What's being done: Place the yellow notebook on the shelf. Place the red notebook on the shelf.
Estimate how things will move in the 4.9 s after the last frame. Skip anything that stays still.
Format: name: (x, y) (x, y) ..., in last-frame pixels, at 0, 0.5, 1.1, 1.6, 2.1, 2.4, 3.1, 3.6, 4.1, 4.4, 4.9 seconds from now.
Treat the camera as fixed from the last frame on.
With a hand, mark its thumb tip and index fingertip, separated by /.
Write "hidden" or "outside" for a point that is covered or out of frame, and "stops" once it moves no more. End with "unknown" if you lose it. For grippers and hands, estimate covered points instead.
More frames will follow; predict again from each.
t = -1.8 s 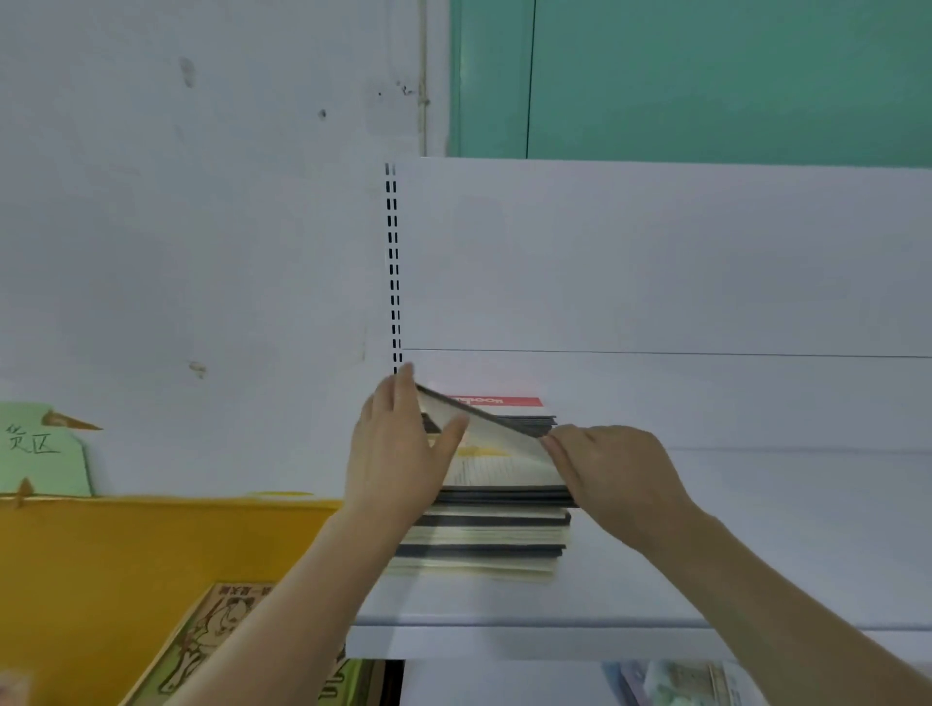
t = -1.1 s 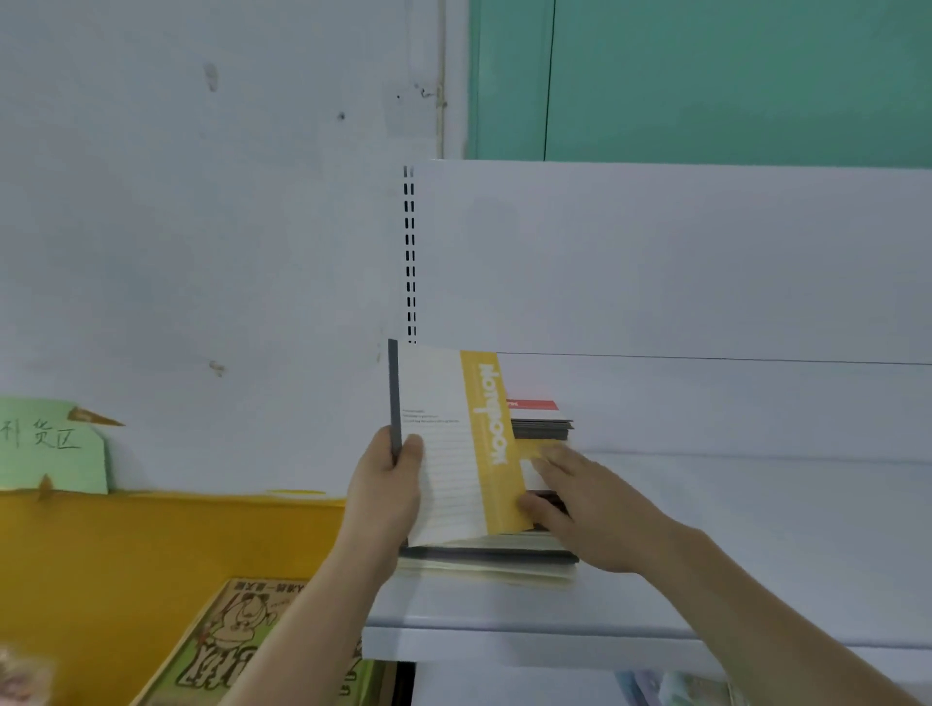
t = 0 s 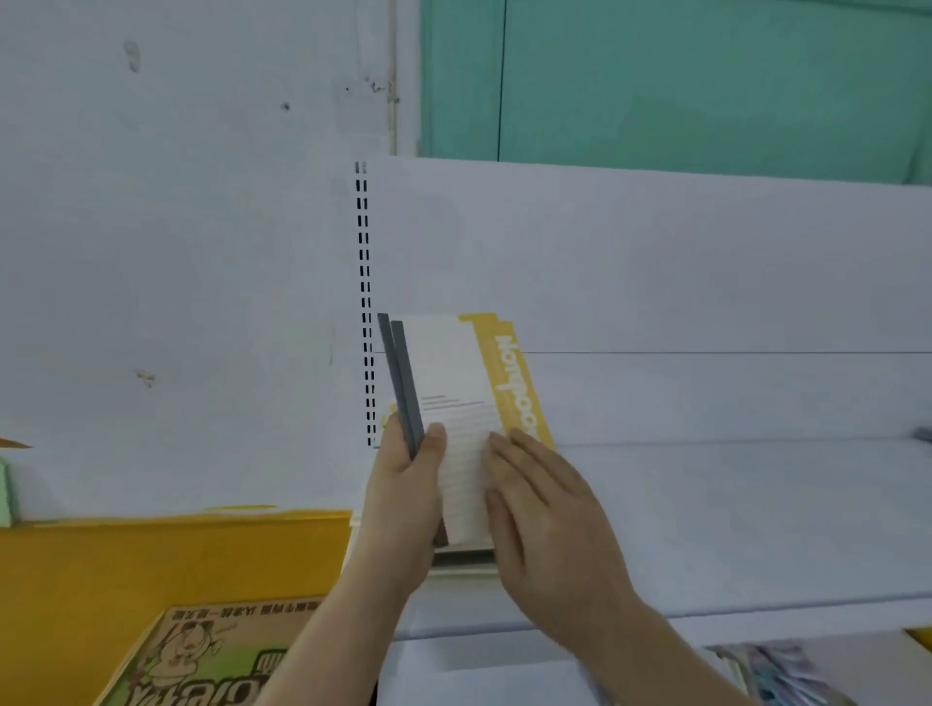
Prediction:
pair of yellow-striped notebooks: (466, 415) (705, 463) outside outside (910, 474) (904, 474) (901, 472) (923, 464) outside stops
left hand: (434, 423)/(443, 401) (719, 480)/(716, 446) outside outside outside/(921, 481) outside/(915, 477) outside/(923, 480) outside/(904, 441) (906, 521)/(829, 474) (836, 591)/(744, 528) (562, 539)/(495, 490)
right hand: (492, 489)/(488, 450) (802, 510)/(816, 437) outside outside outside outside outside outside outside/(880, 476) (887, 593)/(794, 521) (585, 513)/(554, 457)

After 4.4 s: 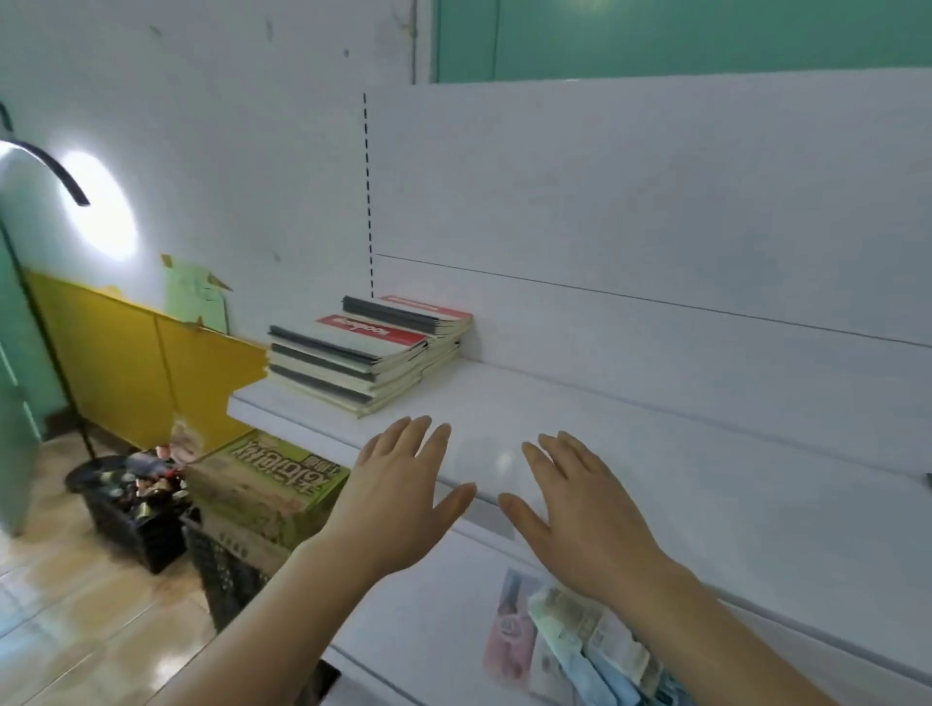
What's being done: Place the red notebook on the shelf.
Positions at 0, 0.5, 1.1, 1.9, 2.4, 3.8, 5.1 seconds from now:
pair of red-striped notebooks: (349, 336) (349, 336) (352, 332) (305, 321) (292, 316) (492, 372) (898, 496)
left hand: (476, 473)/(448, 407) (334, 373)/(315, 331) (301, 323)/(305, 313) (250, 299)/(259, 285) (238, 295)/(247, 280) (460, 354)/(470, 316) (861, 538)/(806, 506)
right hand: (508, 489)/(525, 432) (355, 361)/(379, 329) (323, 331)/(342, 350) (333, 354)/(366, 325) (330, 342)/(345, 354) (440, 460)/(540, 391) (917, 543)/outside

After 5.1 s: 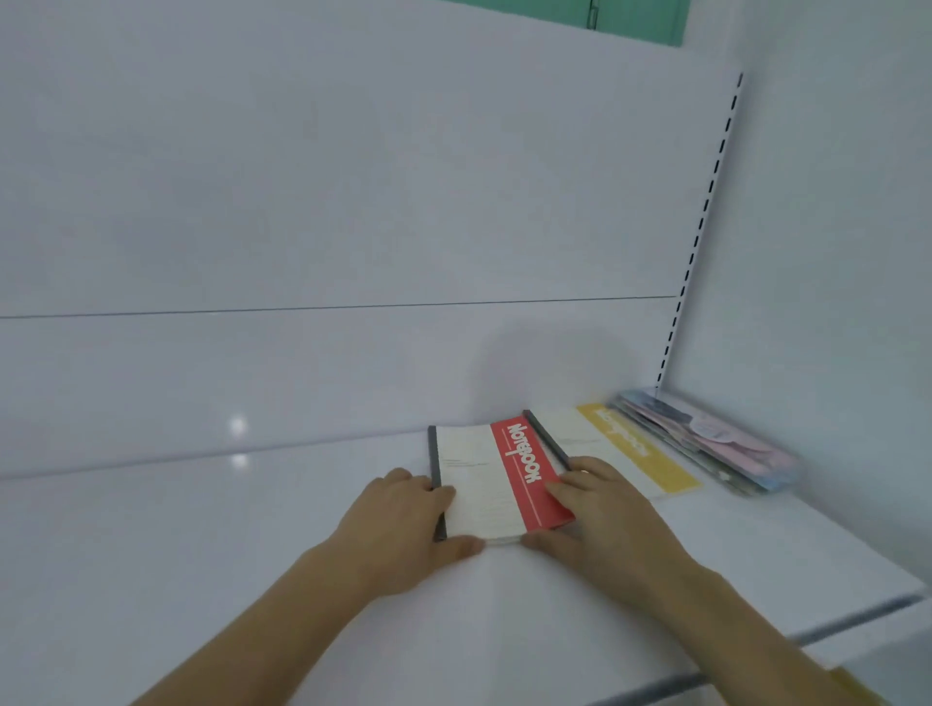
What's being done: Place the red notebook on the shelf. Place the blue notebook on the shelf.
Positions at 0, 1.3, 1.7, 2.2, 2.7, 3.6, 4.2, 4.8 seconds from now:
pair of red-striped notebooks: (497, 479) (481, 470) (482, 472) (508, 457) stops
left hand: (482, 537)/(438, 514) (472, 521)/(449, 503) (463, 505)/(431, 452) outside unknown
right hand: (517, 531)/(536, 497) (549, 505)/(546, 491) (529, 511)/(517, 472) outside/(150, 599) unknown

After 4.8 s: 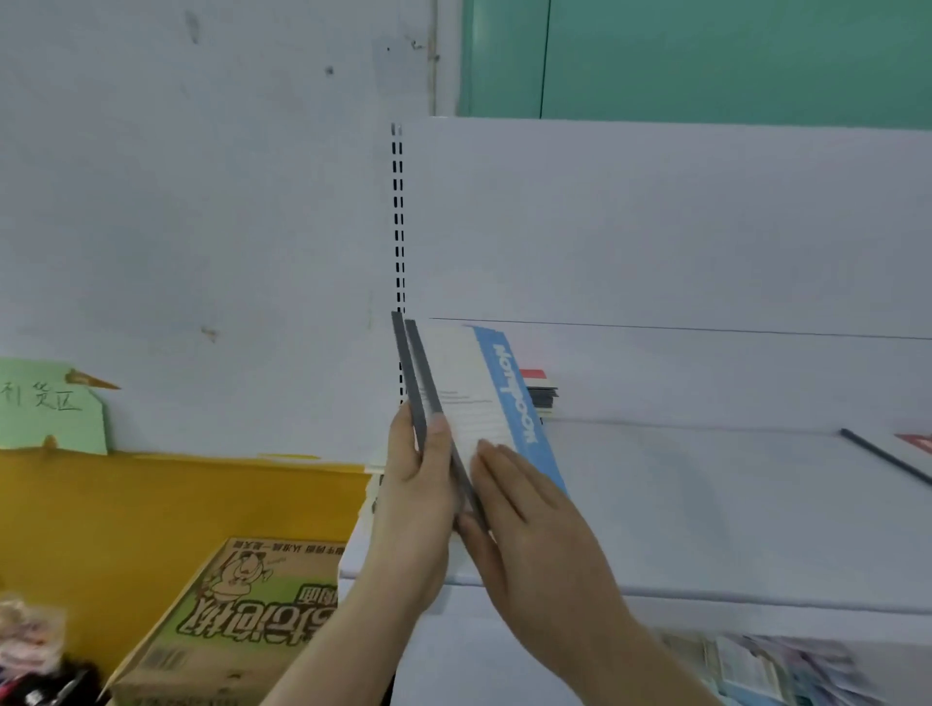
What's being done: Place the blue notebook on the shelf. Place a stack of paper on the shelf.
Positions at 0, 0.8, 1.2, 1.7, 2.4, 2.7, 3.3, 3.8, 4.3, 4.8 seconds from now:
pair of blue-striped notebooks: (473, 412) (762, 465) outside (907, 459) (852, 469) (854, 468) (862, 465) (842, 461) stops
left hand: (442, 418)/(441, 388) (707, 467)/(699, 423) outside (931, 513)/(881, 456) (868, 497)/(812, 483) (866, 494)/(819, 477) (874, 488)/(824, 458) (838, 480)/(765, 439) (649, 533)/(567, 478) (489, 478)/(445, 434)
right hand: (463, 509)/(477, 463) (815, 583)/(858, 482) outside outside (928, 497)/(892, 479) (926, 497)/(915, 494) outside/(903, 467) (925, 503)/(848, 447) (713, 562)/(672, 475) (526, 477)/(522, 425)

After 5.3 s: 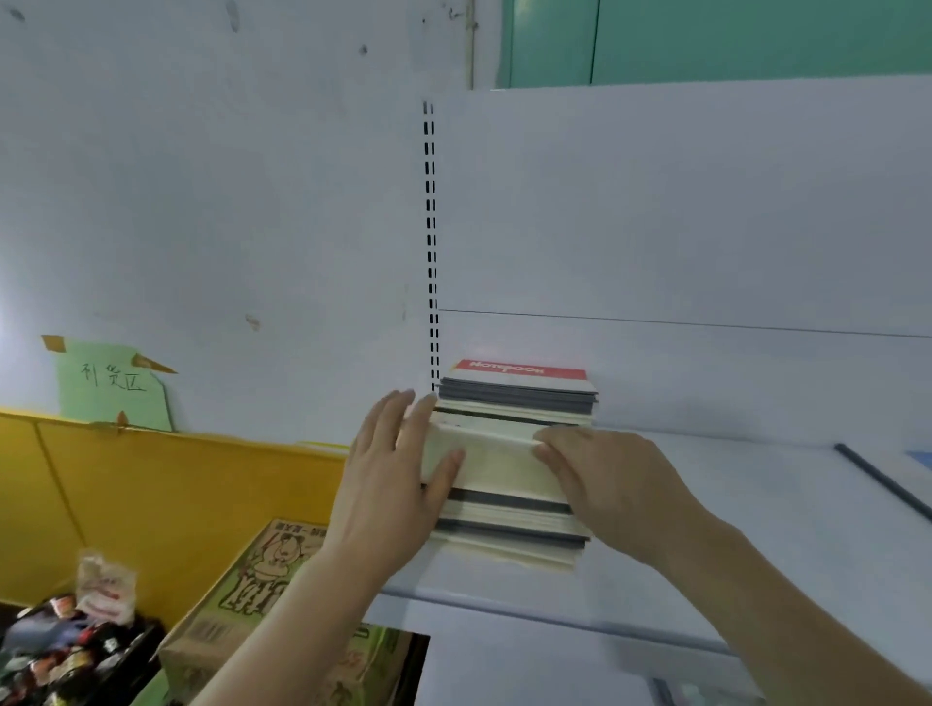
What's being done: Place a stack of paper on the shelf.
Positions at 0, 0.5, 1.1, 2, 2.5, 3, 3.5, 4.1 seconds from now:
cream paper booklet: (491, 441) (535, 407) (552, 501) (433, 426) (460, 410) (531, 381) (581, 415) (836, 476)
cream paper booklet: (495, 473) hidden hidden (542, 458) (673, 455) (661, 508) (631, 506) (840, 488)
left hand: (456, 443)/(430, 396) (467, 407)/(492, 414) (520, 426)/(494, 346) (366, 403)/(380, 430) (399, 383)/(419, 389) (466, 385)/(492, 386) (582, 492)/(579, 444) (740, 489)/(746, 494)
right hand: (543, 438)/(543, 457) (650, 417)/(606, 439) (601, 442)/(568, 431) (573, 484)/(545, 464) (762, 408)/(784, 392) (728, 377)/(731, 380) (625, 376)/(635, 347) (909, 476)/(927, 450)

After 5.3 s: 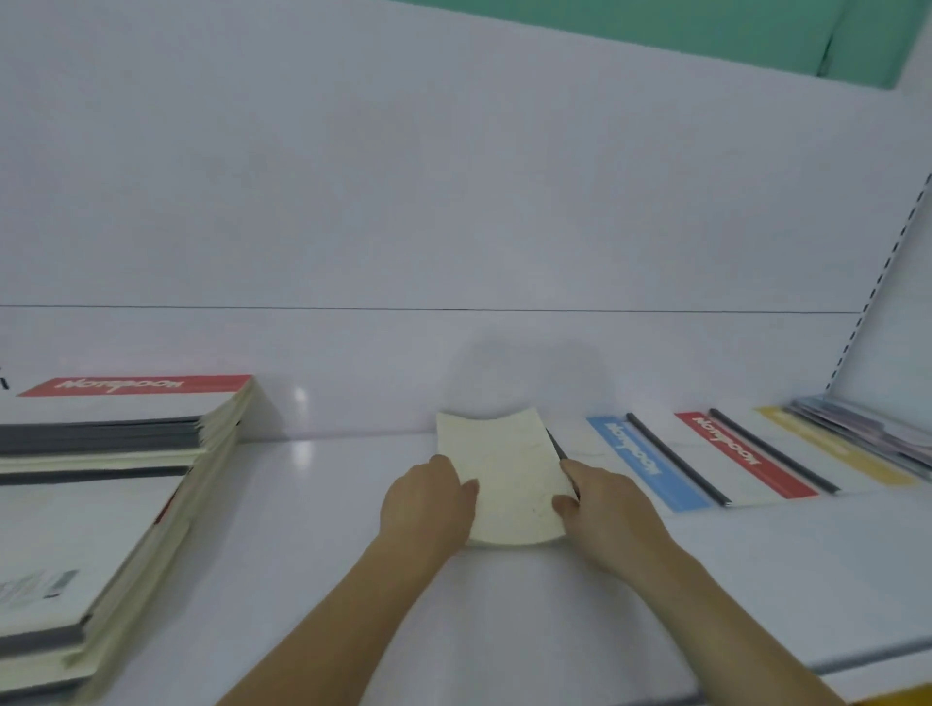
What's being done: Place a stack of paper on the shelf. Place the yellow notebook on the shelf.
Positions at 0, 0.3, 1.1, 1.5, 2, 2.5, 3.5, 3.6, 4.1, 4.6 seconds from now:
cream paper booklet: (501, 480) (496, 483) (513, 482) (518, 483) (479, 507) stops
cream paper booklet: (501, 476) (496, 479) (513, 478) (518, 478) (478, 502) stops
yellow-striped notebook: (73, 553) (73, 553) (73, 553) (73, 553) (73, 553) (60, 537) outside outside outside outside
left hand: (470, 470)/(444, 478) (462, 462)/(438, 472) (486, 534)/(445, 502) (474, 510)/(435, 459) (168, 540)/(167, 493) outside outside outside outside outside
right hand: (556, 487)/(554, 474) (551, 476)/(556, 481) (545, 528)/(568, 513) (534, 518)/(536, 483) (224, 596)/(274, 507) outside/(7, 599) outside/(6, 507) outside/(27, 544) outside/(18, 623) (91, 468)/(95, 492)

